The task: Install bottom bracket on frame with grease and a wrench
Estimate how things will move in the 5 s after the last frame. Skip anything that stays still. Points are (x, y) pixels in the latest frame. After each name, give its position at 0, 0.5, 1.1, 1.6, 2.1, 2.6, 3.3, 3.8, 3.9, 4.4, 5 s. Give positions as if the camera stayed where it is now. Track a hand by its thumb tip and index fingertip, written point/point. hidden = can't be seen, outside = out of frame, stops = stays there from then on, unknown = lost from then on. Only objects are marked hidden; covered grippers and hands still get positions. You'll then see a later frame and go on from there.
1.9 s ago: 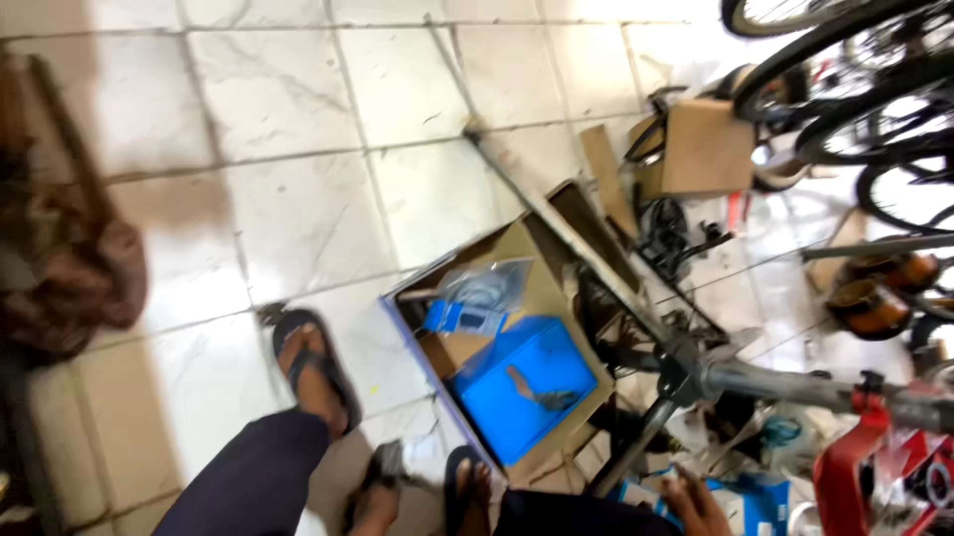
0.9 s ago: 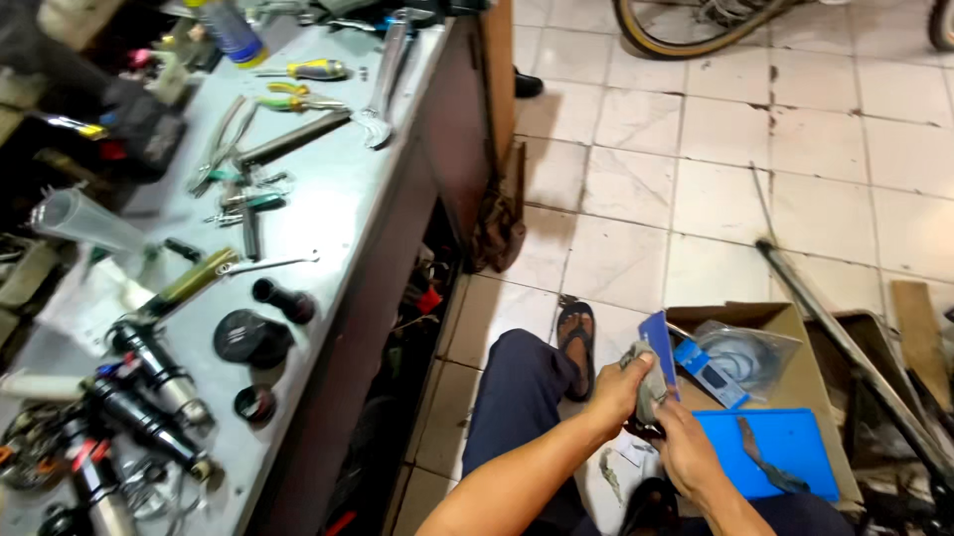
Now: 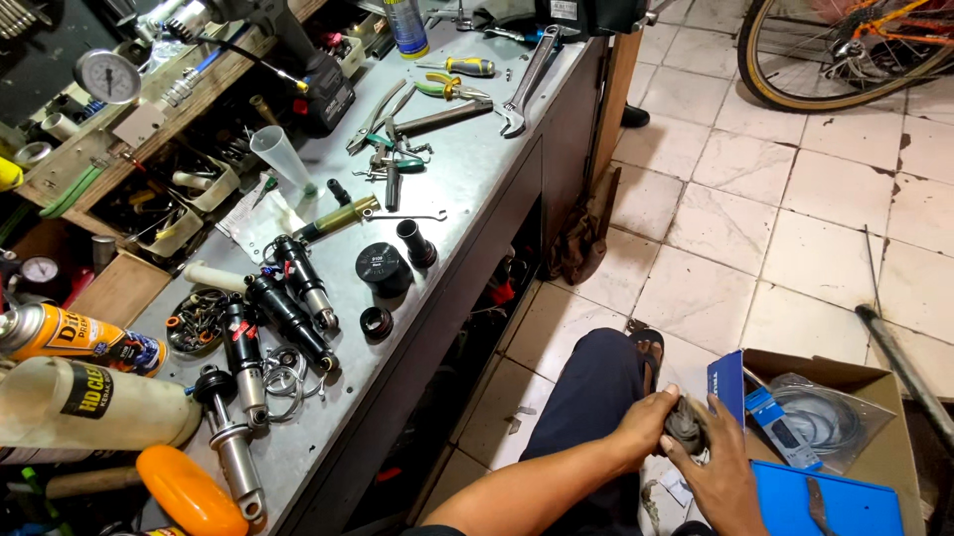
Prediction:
small grey rag: (684, 424) (675, 426) (600, 436) hidden hidden hidden hidden hidden hidden (609, 436) (609, 436)
black bottom bracket wrench: hidden hidden hidden outside outside outside hidden (169, 115) (332, 106) outside (665, 511)
left hand: (675, 387)/(678, 416) (622, 419)/(631, 407) (572, 329)/(583, 316) (170, 217)/(199, 199) outside outside unknown
right hand: (669, 440)/(683, 418) (665, 416)/(679, 427) (577, 360)/(566, 352) (265, 227)/(263, 237) outside outside outside/(3, 247) (199, 178)/(184, 234) (361, 175)/(347, 215) outside (673, 526)/(664, 535)

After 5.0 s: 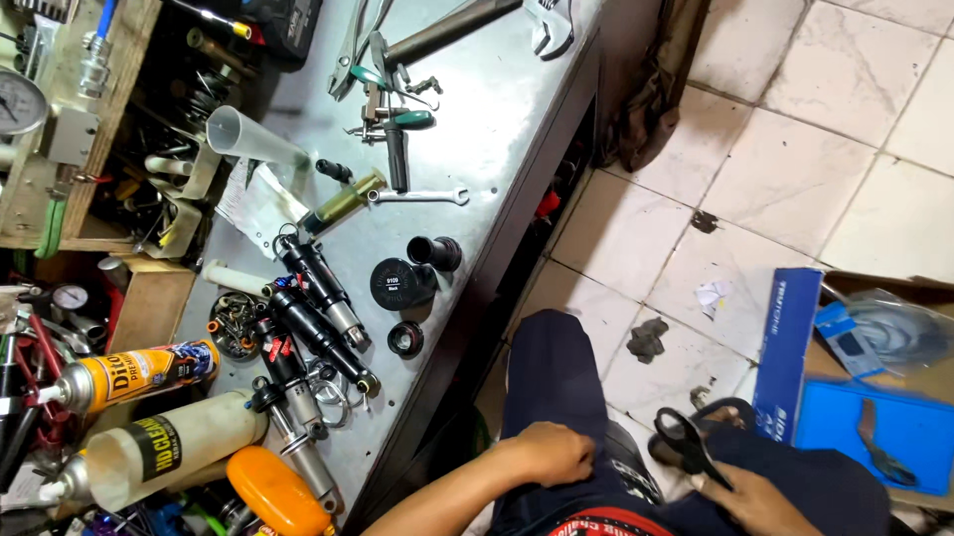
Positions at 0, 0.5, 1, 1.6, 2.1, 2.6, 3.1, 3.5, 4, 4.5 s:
black bottom bracket wrench: (690, 450) (708, 423) (715, 431) (800, 500) outside outside outside outside outside outside
black bottom bracket cup: (405, 339) (405, 339) (405, 322) (709, 466) outside (871, 482) outside outside outside outside
left hand: (587, 464)/(584, 460) (560, 426)/(558, 401) (417, 324)/(375, 304) (701, 488)/(710, 428) outside (866, 481)/(888, 459) outside outside outside outside
right hand: (694, 470)/(686, 464) (698, 441)/(687, 441) (696, 445)/(692, 447) (761, 505)/(750, 504) outside outside outside outside outside outside

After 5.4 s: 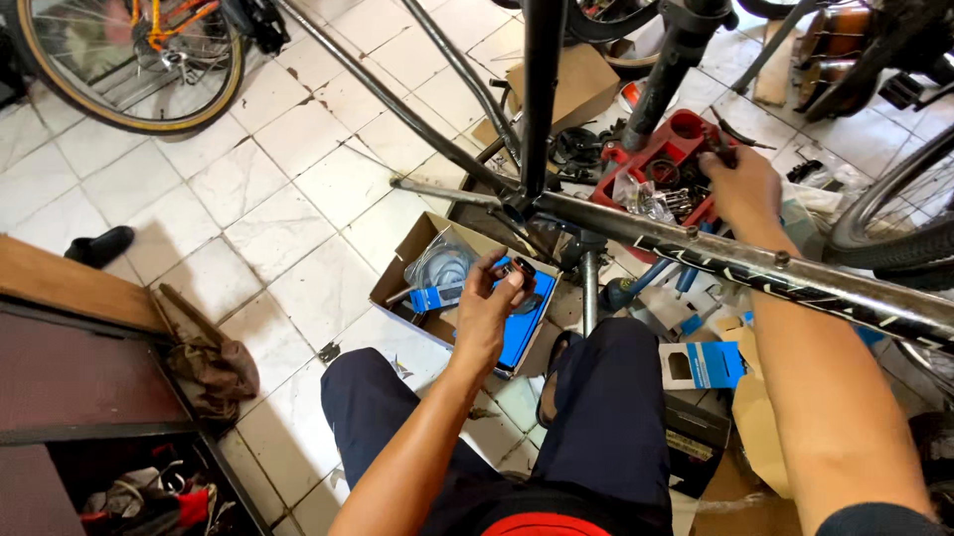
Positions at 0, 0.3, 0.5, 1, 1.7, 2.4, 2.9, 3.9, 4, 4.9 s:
black bottom bracket wrench: (723, 149) (695, 268) (621, 321) (591, 343) (590, 334) stops
black bottom bracket cup: (517, 272) (495, 260) (486, 255) (490, 230) (496, 220) (499, 217) (500, 219) (498, 220) stops
black wrench adapter ring: (714, 140) (672, 199) (645, 238) (577, 334) (571, 329) stops
left hand: (517, 276)/(506, 254) (485, 264)/(488, 245) (485, 267)/(475, 240) (499, 244)/(473, 218) (510, 240)/(479, 210) (507, 234)/(482, 203) (508, 237)/(488, 204) (487, 210)/(490, 226) (486, 212)/(493, 231) (508, 232)/(478, 219)
right hand: (705, 155)/(713, 168) (679, 247)/(673, 271) (606, 331)/(607, 359) (571, 352)/(577, 371) (573, 342)/(577, 346) (575, 341)/(577, 339) stops

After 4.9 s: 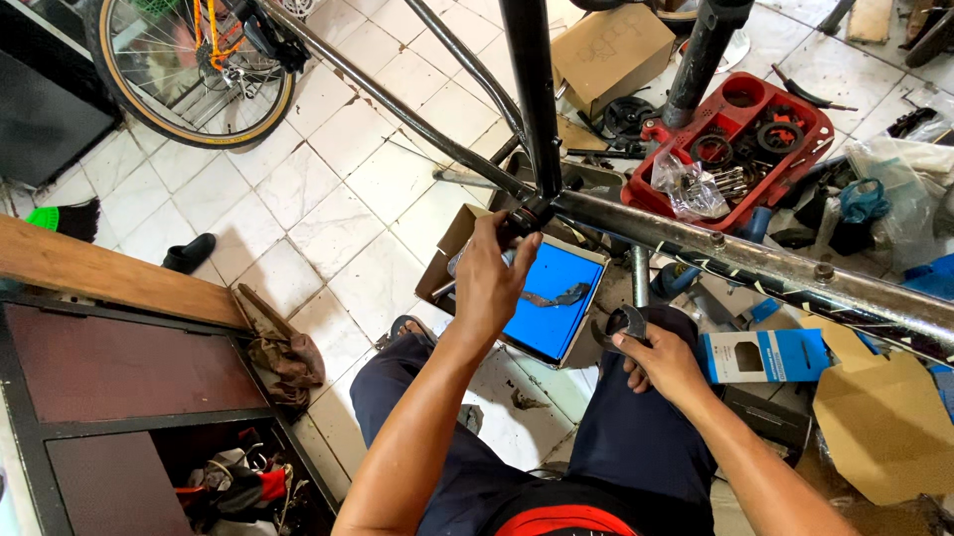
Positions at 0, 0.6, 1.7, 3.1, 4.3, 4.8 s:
black bottom bracket wrench: (632, 331) (633, 332) (635, 332) (554, 242) (542, 244) (541, 242)
black wrench adapter ring: (616, 323) (618, 325) (621, 323) (536, 224) stops
left hand: (537, 236)/(507, 222) (554, 238)/(506, 223) (542, 219)/(523, 248) (512, 225)/(521, 214) (503, 221)/(506, 204) (502, 216)/(507, 199)
right hand: (617, 338)/(620, 336) (617, 338)/(620, 338) (619, 339)/(623, 338) (539, 247)/(538, 249) (525, 243)/(521, 241) (525, 242)/(524, 251)

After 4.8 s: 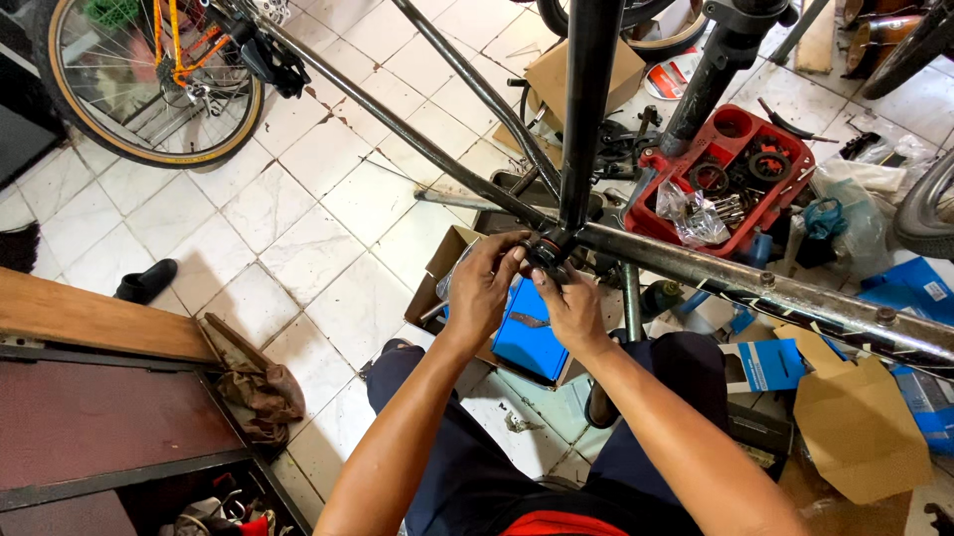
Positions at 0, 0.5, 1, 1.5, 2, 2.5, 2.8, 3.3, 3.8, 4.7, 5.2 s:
left hand: (520, 246)/(523, 229) (530, 257)/(531, 198) (528, 258)/(532, 196) (530, 259)/(535, 196) (526, 273)/(534, 197) (522, 257)/(534, 197) (524, 255)/(534, 196) (526, 251)/(534, 196) (538, 282)/(538, 196) (522, 249)/(532, 197) (528, 252)/(535, 197)
right hand: (537, 270)/(534, 278) (550, 274)/(548, 283) (559, 280)/(568, 275) (565, 286)/(580, 299) (555, 286)/(568, 313) (546, 280)/(544, 298) (538, 280)/(540, 307) (544, 277)/(537, 300) (560, 291)/(573, 310) (524, 275)/(517, 261) (540, 276)/(553, 311)

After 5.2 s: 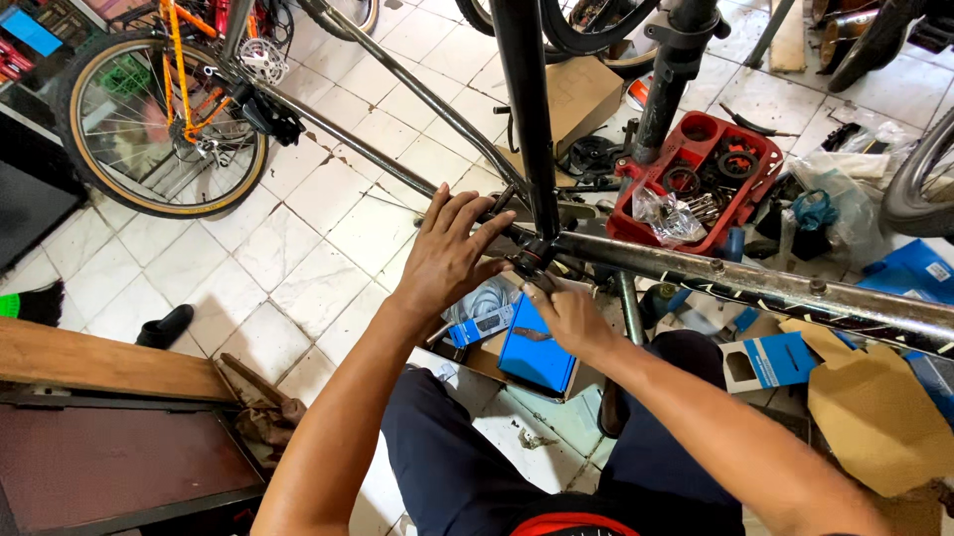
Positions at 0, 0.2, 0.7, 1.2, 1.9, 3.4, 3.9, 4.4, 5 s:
left hand: (512, 261)/(512, 209) (518, 272)/(516, 209) (519, 261)/(513, 208) (513, 266)/(513, 210) (518, 264)/(512, 213) (519, 283)/(513, 211) (513, 268)/(514, 212) (515, 270)/(512, 213) (516, 284)/(510, 215)
right hand: (526, 283)/(543, 316) (555, 293)/(574, 310) (548, 299)/(565, 319) (518, 280)/(514, 292) (511, 285)/(505, 279) (559, 299)/(573, 312) (542, 300)/(535, 295) (552, 301)/(571, 321) (542, 296)/(557, 323)

